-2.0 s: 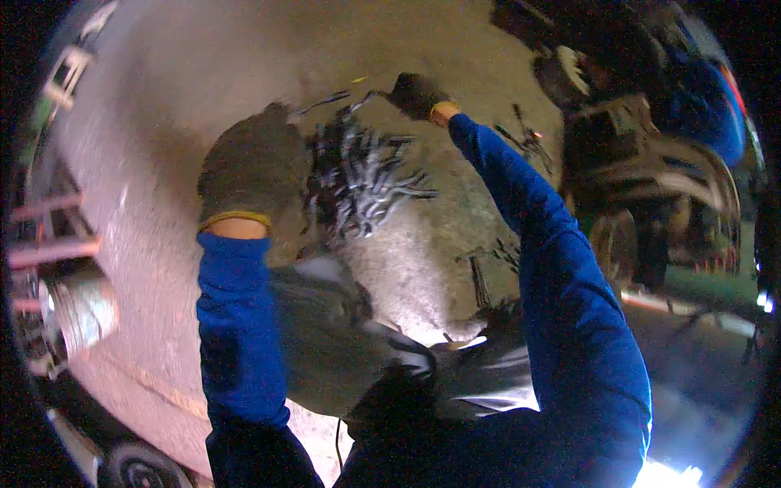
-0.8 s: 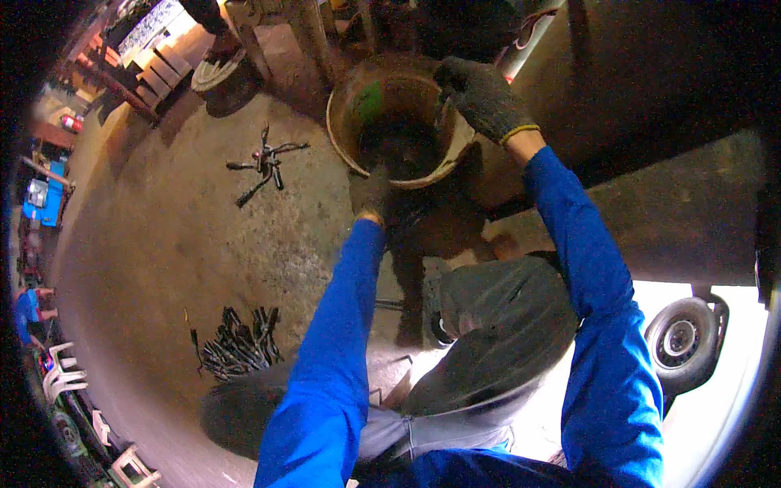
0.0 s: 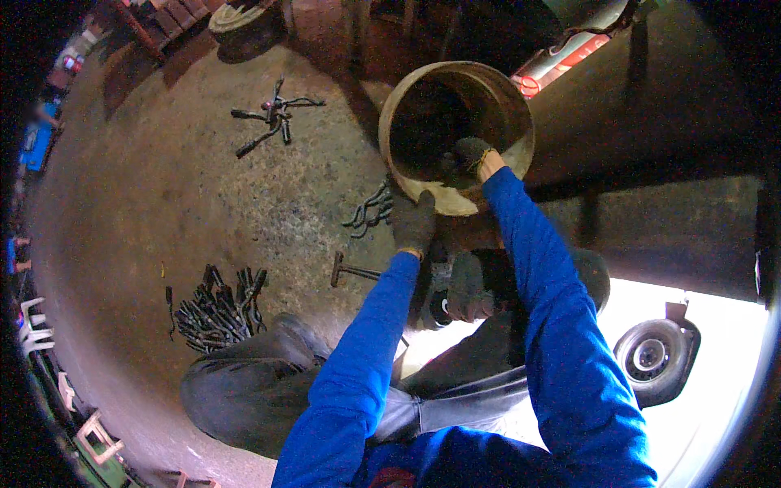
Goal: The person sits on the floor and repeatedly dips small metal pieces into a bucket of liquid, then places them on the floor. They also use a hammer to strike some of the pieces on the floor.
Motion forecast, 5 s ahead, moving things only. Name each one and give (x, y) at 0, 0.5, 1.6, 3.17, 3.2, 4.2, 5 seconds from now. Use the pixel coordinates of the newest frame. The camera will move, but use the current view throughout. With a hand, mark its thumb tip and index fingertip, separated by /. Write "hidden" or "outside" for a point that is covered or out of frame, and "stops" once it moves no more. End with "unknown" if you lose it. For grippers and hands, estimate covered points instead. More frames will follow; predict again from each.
green plastic bucket: (456, 134) (455, 140) (454, 146) (414, 88) (424, 90) (448, 91) (448, 91)
bent metal rod with socket end: hidden hidden hidden (455, 111) (471, 112) (477, 13) (300, 232)
left hand: (426, 194)/(398, 179) (426, 199)/(405, 192) (427, 204)/(408, 202) (405, 99)/(381, 112) (400, 98)/(377, 113) (294, 355)/(274, 319) (353, 383)/(352, 372)
right hand: (454, 148)/(448, 146) (442, 165)/(444, 159) (442, 174)/(445, 172) (500, 128)/(494, 129) (496, 125)/(490, 127) (524, 87)/(513, 76) (299, 205)/(306, 195)

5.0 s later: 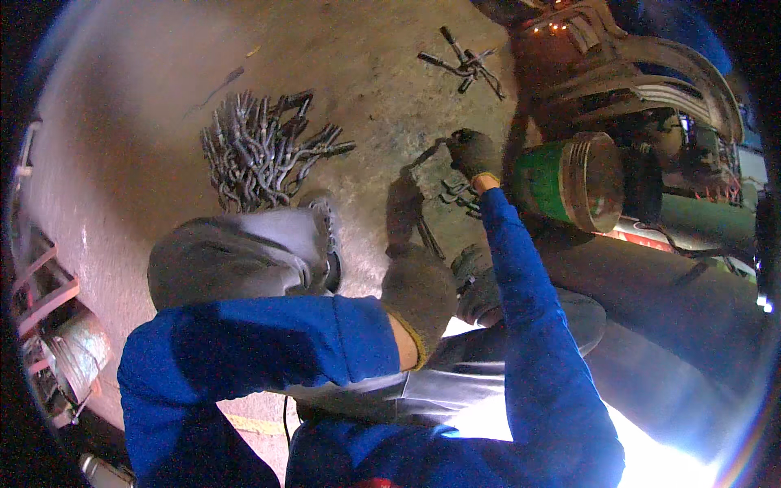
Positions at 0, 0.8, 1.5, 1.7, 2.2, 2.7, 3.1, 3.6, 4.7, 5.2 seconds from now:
bent metal rod with socket end: (427, 154) (420, 147) (341, 147) stops
bent metal rod with socket end: (491, 81) (491, 81) (491, 81) (491, 81) (491, 81) (491, 81) (491, 81) (491, 81) (490, 83) (505, 63)
small metal hammer: (427, 237) (427, 237) (427, 237) (427, 237) (427, 237) (427, 231) (427, 228) (432, 207) (421, 221) (421, 221)
left hand: (429, 297)/(428, 287) (428, 293)/(423, 285) (421, 290)/(419, 276) (417, 290)/(415, 278) (419, 298)/(416, 288) (430, 250)/(425, 237) (464, 230)/(456, 214) (448, 249)/(442, 226) (448, 221)/(441, 201) (446, 237)/(440, 215)
right hand: (450, 140)/(456, 139) (446, 129)/(447, 128) (374, 98)/(380, 95) (315, 90)/(310, 75) (362, 198)/(363, 191) (412, 231)/(415, 231) (413, 229)/(418, 223) (427, 198)/(432, 198) (494, 106)/(498, 104) (520, 71)/(518, 63)

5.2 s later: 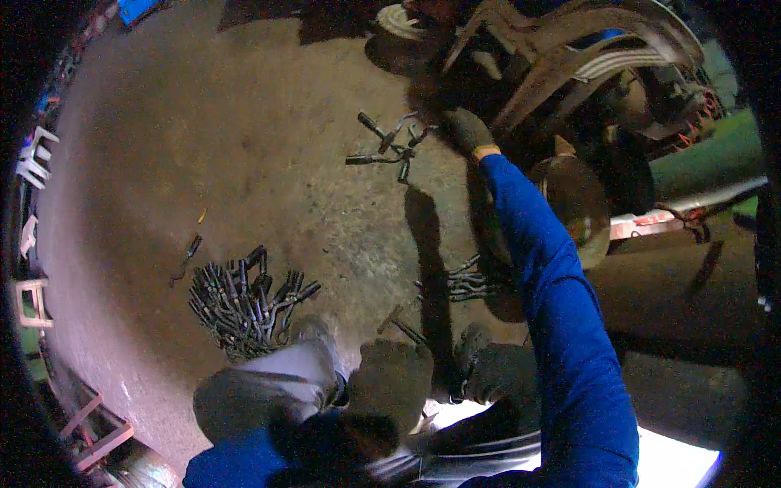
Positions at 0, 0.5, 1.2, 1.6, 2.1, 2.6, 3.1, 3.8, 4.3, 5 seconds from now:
green plastic bucket: (561, 213) (561, 213) (562, 236) (560, 262) (560, 261) (554, 258) (552, 254) (555, 252) (546, 276) (552, 281)
bent metal rod with socket end: (422, 133) (565, 183) (589, 253) hidden hidden hidden hidden hidden hidden hidden
left hand: (411, 372)/(401, 351) (471, 325)/(461, 309) (523, 274)/(503, 247) (518, 304)/(502, 282) (517, 303)/(501, 284) (515, 297)/(496, 284) (512, 295)/(487, 282) (509, 297)/(489, 283) (499, 316)/(487, 308) (505, 320)/(488, 314)
right hand: (446, 126)/(442, 118) (579, 146)/(591, 125) (580, 227)/(589, 211) (552, 233)/(548, 222) (542, 242)/(550, 239) (519, 247)/(521, 246) (529, 248)/(528, 248) (526, 248)/(527, 248) (523, 280)/(522, 280) (527, 289)/(528, 287)

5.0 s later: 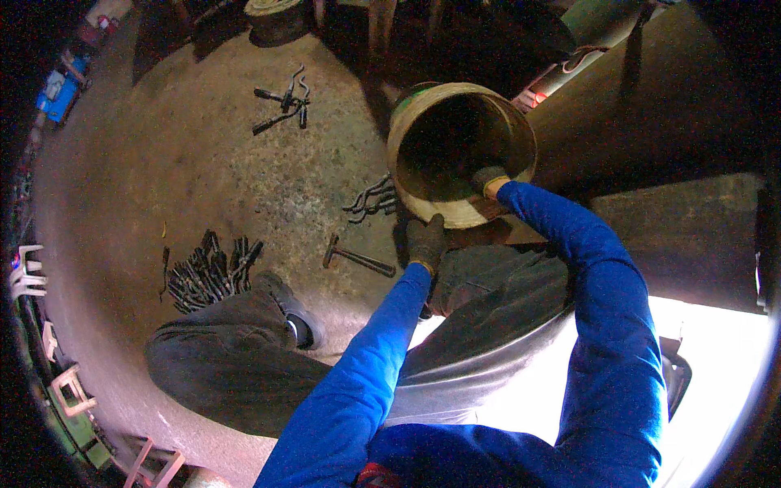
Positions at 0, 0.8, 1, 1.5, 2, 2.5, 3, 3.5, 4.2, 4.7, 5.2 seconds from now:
green plastic bucket: (463, 154) (457, 96) stops
bent metal rod with socket end: hidden (490, 81) (503, 68) (434, 109) (262, 182) (237, 212) (207, 220) (205, 238) (190, 266) stops
small metal hammer: (355, 257) (355, 257) (355, 257) (355, 257) (355, 257) (349, 256) (349, 257) (346, 261) (338, 259) stops
left hand: (440, 215)/(426, 217) (439, 122)/(419, 124) (445, 111)/(416, 111) (408, 195)/(410, 167) (287, 233)/(291, 226) (244, 255)/(247, 251) (211, 247)/(210, 229) (202, 236)/(203, 218) (173, 237)/(176, 229) (166, 235)/(168, 220) (164, 227)/(167, 219)
right hand: (469, 182)/(472, 180) (520, 70)/(518, 80) (533, 85)/(535, 89) (409, 178)/(414, 158) (286, 259)/(277, 229) (370, 266)/(373, 263) (377, 265)/(377, 265) (365, 283)/(370, 279) (333, 286)/(339, 289) (348, 296)/(343, 291) (341, 290)/(342, 290)

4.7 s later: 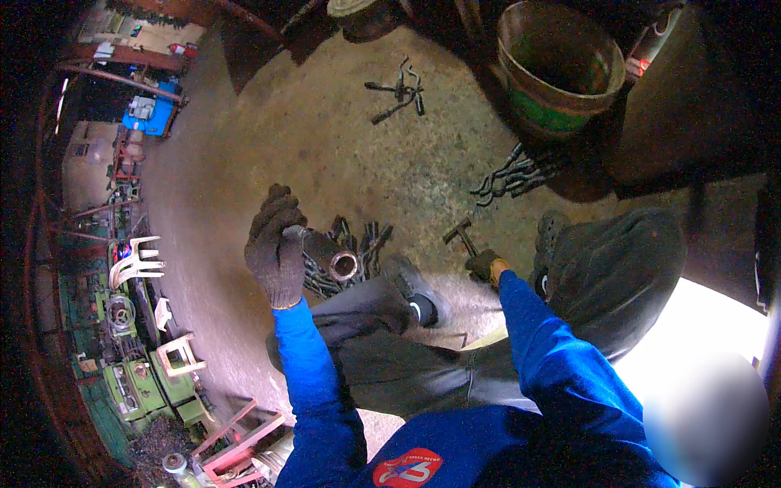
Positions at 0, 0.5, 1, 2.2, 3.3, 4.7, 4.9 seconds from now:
bent metal rod with socket end: (320, 249) (321, 245) (301, 246) (433, 218) (443, 201) stops
small metal hammer: (466, 240) (468, 240) (465, 242) (476, 233) (455, 203) (469, 214) (462, 199)
left hand: (293, 224)/(295, 212) (291, 218)/(294, 211) (281, 223)/(281, 214) (416, 216)/(404, 213) (424, 199)/(420, 197) (431, 208)/(423, 202) (428, 206)/(422, 199)
right hand: (473, 278)/(469, 273) (467, 272)/(469, 273) (459, 265)/(463, 268) (487, 250)/(491, 246) (454, 224)/(464, 212) (467, 223)/(477, 220) (463, 216)/(472, 210)

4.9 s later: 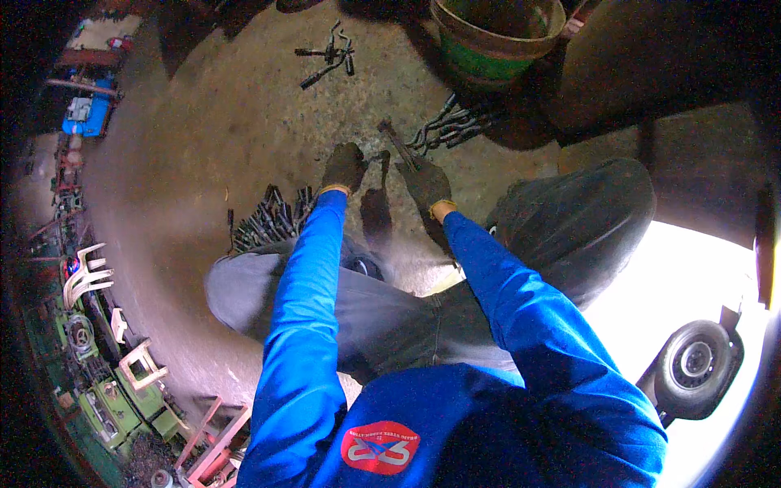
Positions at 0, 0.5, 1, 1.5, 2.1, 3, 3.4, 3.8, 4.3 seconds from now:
bent metal rod with socket end: (382, 160) (388, 159) (382, 165) (392, 158) (387, 166) (394, 159) (389, 167) (388, 163) (399, 162)
small metal hammer: (395, 143) (394, 143) (395, 165) (407, 160) (399, 168) (402, 149) (401, 164) (412, 170) (410, 155)
left hand: (364, 164)/(356, 158) (361, 160)/(361, 156) (357, 164)/(359, 160) (362, 162)/(365, 158) (361, 163)/(363, 156) (364, 166)/(362, 159) (367, 164)/(362, 161) (373, 160)/(369, 156) (376, 165)/(374, 159)
right hand: (400, 168)/(410, 163) (395, 172)/(407, 170) (401, 181)/(412, 180) (406, 180)/(416, 174) (402, 182)/(413, 177) (406, 180)/(413, 174) (409, 183)/(420, 182) (419, 185)/(429, 187) (409, 179)/(416, 177)

